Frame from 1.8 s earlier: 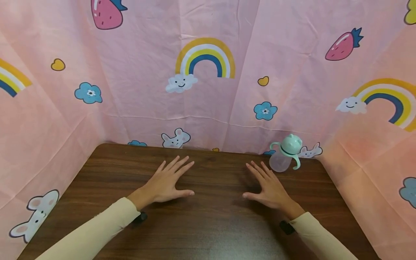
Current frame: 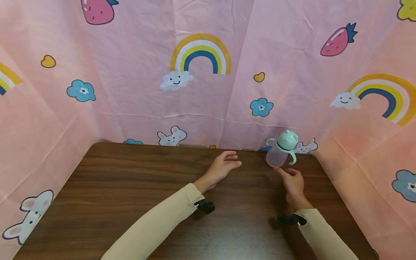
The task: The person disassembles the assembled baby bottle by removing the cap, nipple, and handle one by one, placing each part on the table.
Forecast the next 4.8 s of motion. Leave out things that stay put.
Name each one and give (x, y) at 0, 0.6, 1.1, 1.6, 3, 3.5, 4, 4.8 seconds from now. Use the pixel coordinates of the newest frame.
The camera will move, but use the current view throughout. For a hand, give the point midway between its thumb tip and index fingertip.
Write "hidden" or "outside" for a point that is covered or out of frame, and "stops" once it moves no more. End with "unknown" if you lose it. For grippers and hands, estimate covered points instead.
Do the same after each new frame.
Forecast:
mint green bottle cap: (288, 139) (288, 139) (288, 139) (281, 142) (251, 151) (241, 151) (231, 151) (220, 152)
clear baby bottle with mint handles: (278, 155) (278, 155) (278, 154) (272, 157) (244, 168) (235, 169) (226, 169) (216, 170)
left hand: (233, 157) (240, 159) (242, 158) (242, 159) (228, 161) (217, 162) (208, 163) (204, 163)
right hand: (276, 168) (274, 160) (273, 158) (268, 161) (242, 169) (233, 169) (224, 170) (214, 170)

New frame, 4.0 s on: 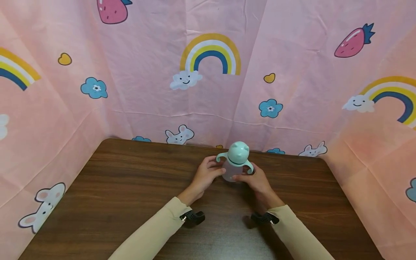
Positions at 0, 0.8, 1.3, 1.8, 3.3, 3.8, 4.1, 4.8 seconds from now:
mint green bottle cap: (239, 152) (227, 152) stops
clear baby bottle with mint handles: (233, 170) (223, 170) (223, 170) (223, 174) stops
left hand: (215, 163) (211, 162) (215, 158) (220, 156) stops
right hand: (230, 170) (221, 170) (223, 160) (220, 151) (215, 150) stops

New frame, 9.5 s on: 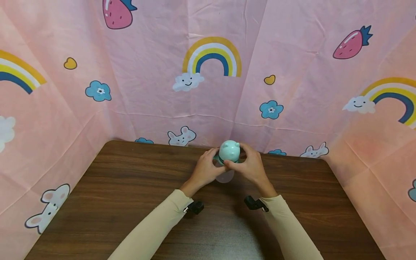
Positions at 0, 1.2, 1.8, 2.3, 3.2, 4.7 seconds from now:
mint green bottle cap: (229, 150) (232, 147) (235, 143) (240, 139) (252, 141) (255, 159)
right hand: (223, 152) (225, 149) (228, 145) (232, 141) (243, 143) (248, 161)

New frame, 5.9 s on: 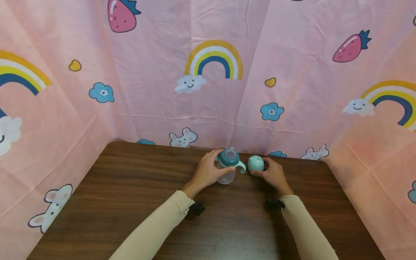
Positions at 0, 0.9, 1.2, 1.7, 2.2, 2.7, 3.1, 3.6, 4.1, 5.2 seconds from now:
right hand: (250, 165) (249, 167) (250, 168) (250, 168) (249, 168) (249, 167) (251, 165) (253, 161) (242, 157) (222, 157)

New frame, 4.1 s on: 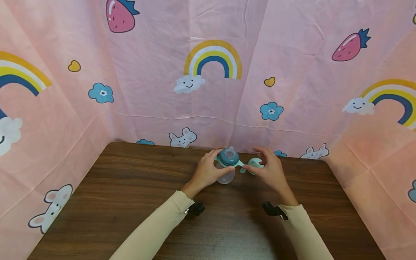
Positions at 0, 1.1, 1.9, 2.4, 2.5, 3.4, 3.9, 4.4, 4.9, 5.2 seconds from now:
right hand: (242, 157) (221, 157) stops

